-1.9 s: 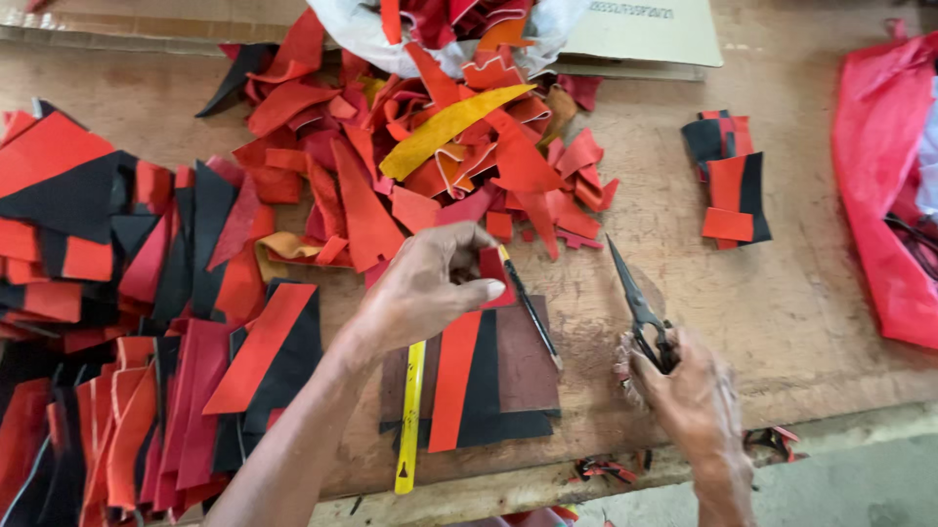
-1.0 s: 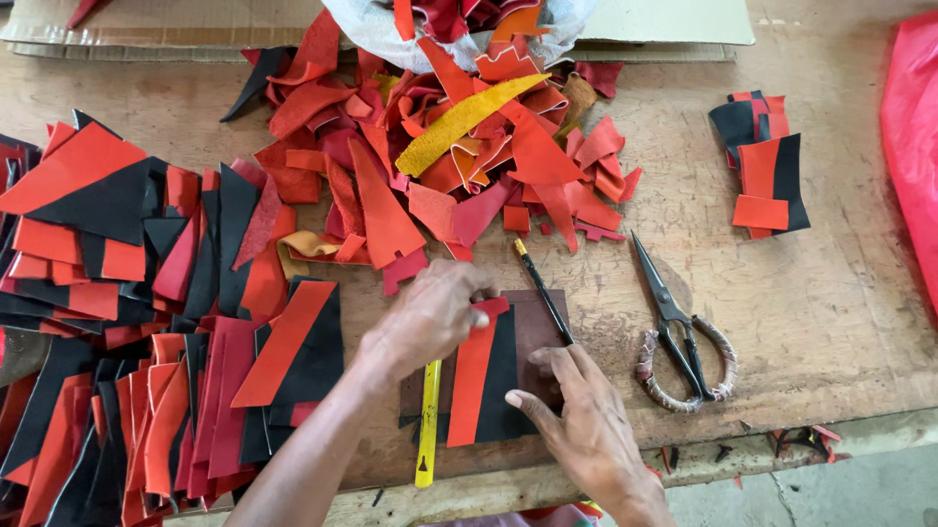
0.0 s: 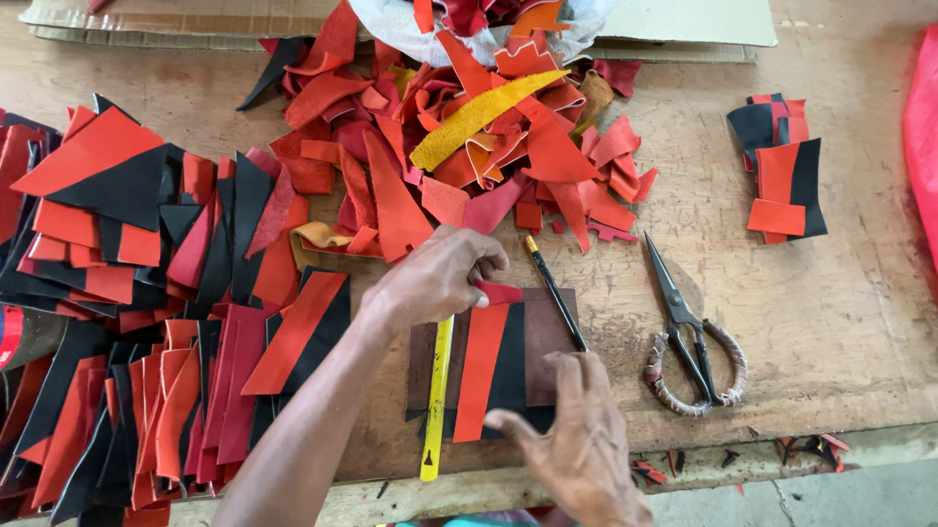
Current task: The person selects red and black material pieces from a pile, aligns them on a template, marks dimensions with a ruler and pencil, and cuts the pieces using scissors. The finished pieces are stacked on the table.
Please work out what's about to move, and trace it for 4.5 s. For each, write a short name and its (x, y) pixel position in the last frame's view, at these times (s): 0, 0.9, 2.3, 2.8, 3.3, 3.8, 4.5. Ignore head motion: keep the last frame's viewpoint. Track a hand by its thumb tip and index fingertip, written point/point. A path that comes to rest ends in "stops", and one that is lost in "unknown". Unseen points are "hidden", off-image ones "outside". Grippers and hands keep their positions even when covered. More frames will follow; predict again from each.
yellow ruler: (438, 388) (438, 388) (438, 388) (438, 388) (438, 388) (419, 356) (514, 309)
small crimson leather piece: (500, 293) (525, 350) (789, 251) (817, 234) (788, 244) stops
narrow black and red leather panel: (491, 369) (585, 331) (798, 190) (821, 178) (781, 189) stops
wide black and red leather panel: (305, 337) (305, 337) (305, 337) (305, 337) (305, 337) (329, 318) (471, 341)
left hand: (481, 300)/(495, 269) (499, 343)/(510, 329) (775, 251)/(779, 221) (794, 255)/(794, 235) (619, 313)/(648, 257) (341, 341)/(304, 278) (427, 349)/(407, 304)
right hand: (489, 416)/(557, 358) (598, 327)/(614, 294) (804, 242)/(821, 234) (827, 235)/(851, 230) (641, 280)/(658, 256) (439, 393)/(431, 356) (562, 349)/(554, 324)

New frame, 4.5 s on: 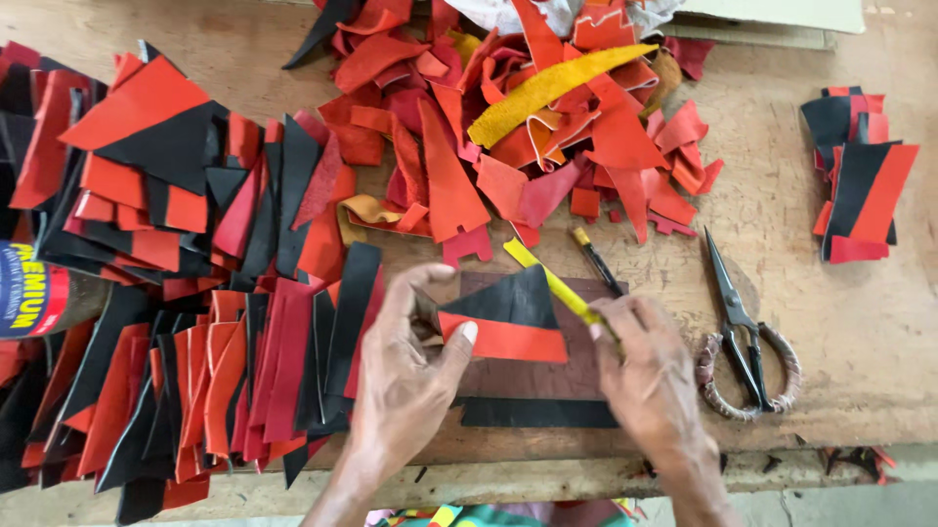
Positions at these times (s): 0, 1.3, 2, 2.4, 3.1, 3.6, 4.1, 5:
yellow ruler: (569, 297) (632, 256) stops
wide black and red leather panel: (510, 318) (547, 375) (547, 371) (546, 370) (544, 366) (534, 367) (538, 352) (543, 351)
jagged crimson leather scrap: (548, 193) (548, 193) (548, 193) (548, 193) (548, 193) (548, 193) (543, 179) (563, 230)
left hand: (470, 328)/(450, 280) (530, 340)/(510, 325) (535, 332)/(521, 316) (504, 362)/(506, 321) (516, 389)/(515, 338) (511, 386)/(517, 337) (502, 385)/(528, 336) (521, 392)/(528, 338)
right hand: (602, 331)/(596, 305) (611, 369)/(636, 305) (559, 424)/(573, 351) (557, 424)/(574, 353) (559, 418)/(577, 347) (586, 329)/(589, 302) (565, 175)/(548, 148) (574, 219)/(561, 202)

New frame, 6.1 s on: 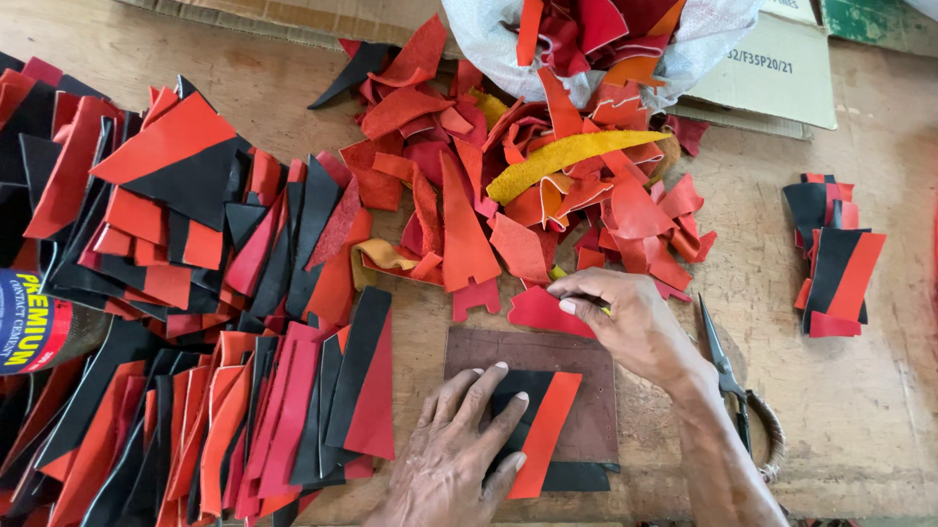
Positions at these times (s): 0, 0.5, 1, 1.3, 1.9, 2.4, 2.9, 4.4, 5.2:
jagged crimson leather scrap: (550, 312) (536, 336) (544, 342) (533, 329) (530, 266) stops
notched orange-red leather scrap: hidden hidden hidden hidden hidden hidden (651, 278) (526, 283) (512, 211)
left hand: (516, 463)/(517, 403) (523, 458)/(521, 394) (516, 454)/(519, 390) (514, 438)/(526, 383) (513, 428)/(523, 383) (511, 425)/(523, 379) (515, 421)/(525, 379) (529, 289)/(529, 289) (535, 349)/(529, 289)
right hand: (563, 305)/(554, 287) (547, 328)/(539, 316) (561, 324)/(544, 302) (540, 348)/(533, 309) (646, 258)/(671, 219) (713, 224)/(698, 212) (645, 255)/(675, 240) (543, 256)/(539, 230) (650, 65)/(655, 17)

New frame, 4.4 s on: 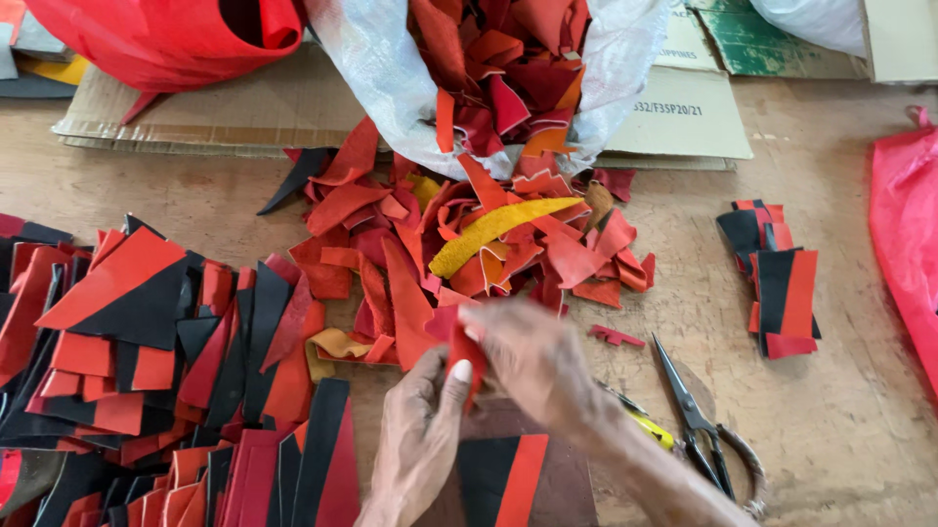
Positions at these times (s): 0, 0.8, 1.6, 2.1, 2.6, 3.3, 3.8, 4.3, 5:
wide black and red leather panel: (503, 477) (503, 477) (503, 477) (497, 494) (504, 509) (502, 496) stops
long orange-red leather strip: hidden (506, 115) (524, 399) (499, 415) (526, 326) (536, 336) hidden hidden hidden
long yellow leather strip: (494, 227) (494, 227) (494, 227) (494, 227) (494, 227) (591, 266) hidden hidden hidden
notched orange-red leather scrap: (466, 356) (442, 291) (442, 291) (442, 291) (442, 291) (442, 291) (442, 291) (419, 309) (404, 327)
left hand: (466, 363)/(472, 359) (490, 417)/(476, 358) (444, 459)/(448, 427) (475, 526)/(470, 481) (480, 489)/(479, 447) (489, 418)/(481, 349) (484, 403)/(473, 354) (471, 394)/(441, 342) (452, 390)/(416, 356)
right hand: (471, 331)/(462, 309) (531, 154)/(525, 117) (554, 396)/(542, 382) (529, 403)/(523, 385) (556, 333)/(552, 299) (556, 263)/(553, 245) (622, 342)/(588, 310) (514, 317)/(521, 266) (535, 269)/(560, 195)

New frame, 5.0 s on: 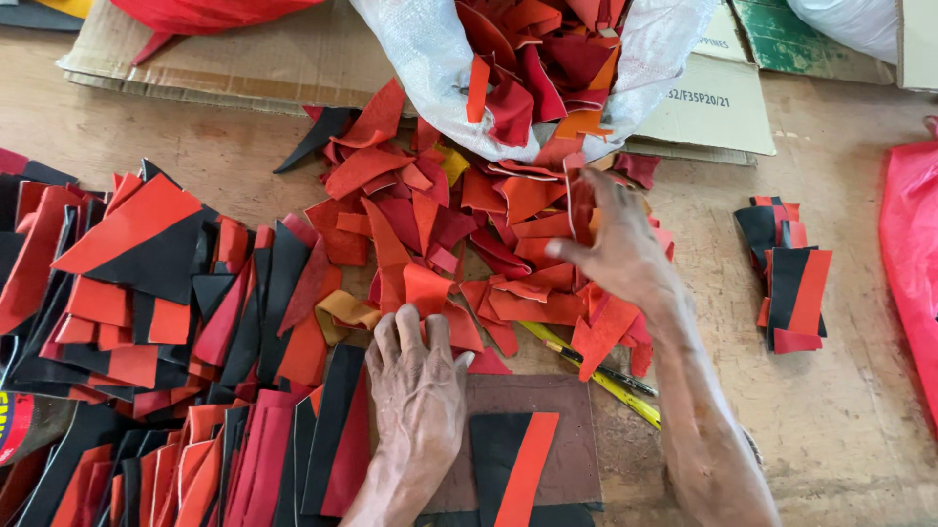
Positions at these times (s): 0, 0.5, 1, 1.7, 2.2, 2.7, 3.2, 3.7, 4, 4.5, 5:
triangular crimson leather scrap: hidden hidden hidden hidden hidden hidden hidden (528, 275) (528, 275) (544, 240) (652, 238)
notched orange-red leather scrap: (425, 288) (424, 289) (425, 290) (425, 290) (432, 281) (405, 285) hidden hidden hidden hidden hidden
tapered orange-red leather scrap: (577, 198) (614, 177) hidden hidden hidden hidden hidden hidden hidden hidden hidden
left hand: (467, 355)/(434, 319) (467, 356)/(434, 317) (468, 359)/(434, 318) (466, 360)/(434, 320) (464, 363)/(447, 295) (463, 368)/(460, 315) (461, 377)/(483, 339) (457, 367)/(468, 325) (456, 361)/(460, 316) (442, 365)/(446, 300) (438, 364)/(442, 291)
right hand: (555, 245)/(588, 172) (596, 207)/(598, 184) (562, 242)/(546, 233) (602, 196)/(606, 196) (509, 269)/(484, 220) (400, 239)/(408, 143) (580, 181)/(575, 162) (615, 202)/(595, 190) (577, 246)/(602, 190) (547, 229)/(550, 196) (679, 277)/(675, 261)

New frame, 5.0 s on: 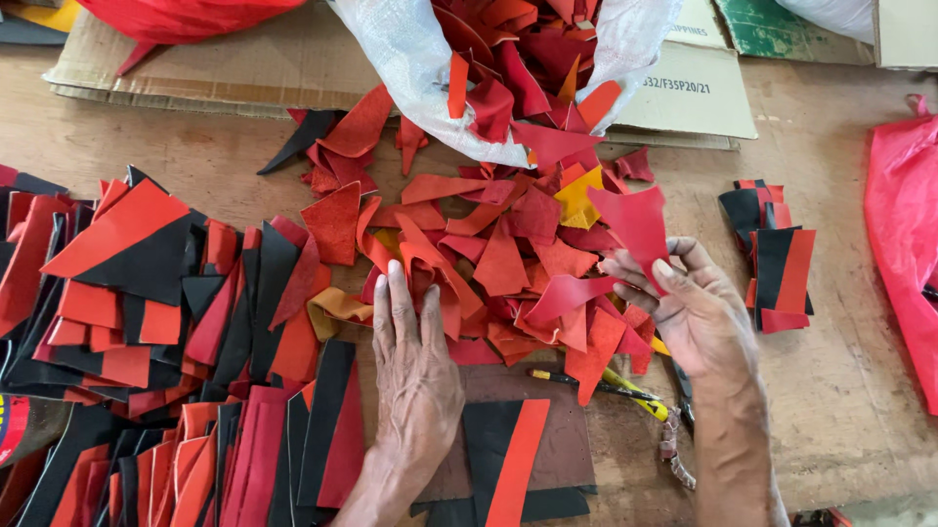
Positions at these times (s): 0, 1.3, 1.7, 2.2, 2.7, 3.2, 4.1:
triangular crimson leather scrap: (635, 227) (500, 356) (502, 374) (500, 380) (490, 383) (490, 365) (494, 281)
left hand: (430, 361)/(430, 288) (424, 388)/(459, 351) (418, 369)/(443, 330) (414, 372)/(442, 328) (416, 368)/(441, 327) (426, 364)/(443, 327) (449, 357)/(474, 302)
right hand: (665, 265)/(660, 249) (545, 362)/(538, 358) (541, 374)/(539, 357) (539, 373)/(536, 361) (529, 375)/(526, 362) (538, 364)/(533, 351) (541, 187)/(575, 130)

